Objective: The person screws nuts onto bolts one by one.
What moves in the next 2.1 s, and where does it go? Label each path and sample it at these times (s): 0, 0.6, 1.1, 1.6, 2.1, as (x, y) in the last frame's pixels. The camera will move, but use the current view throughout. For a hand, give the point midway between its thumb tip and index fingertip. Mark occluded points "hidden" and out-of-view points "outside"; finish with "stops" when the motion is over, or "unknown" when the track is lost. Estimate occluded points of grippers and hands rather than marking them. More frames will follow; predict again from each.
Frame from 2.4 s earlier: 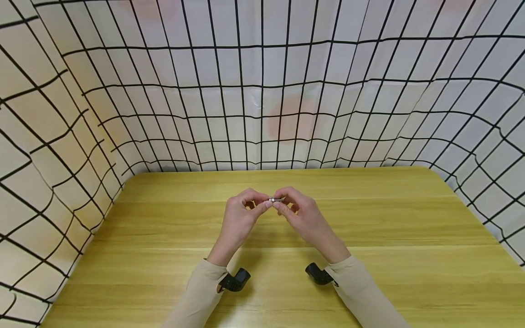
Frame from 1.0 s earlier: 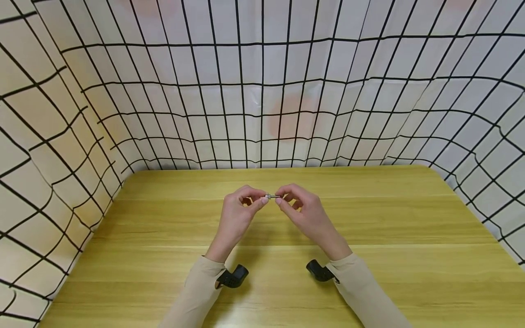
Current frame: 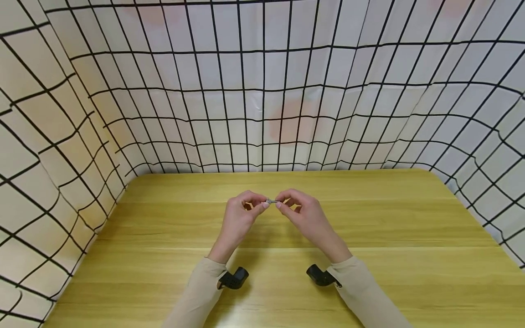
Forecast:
small metal bolt with nut: (272, 201) (274, 207) (272, 211) (272, 216) hidden
left hand: (278, 202) (279, 207) (278, 212) (278, 216) unknown
right hand: (286, 202) (287, 208) (286, 212) (285, 218) unknown

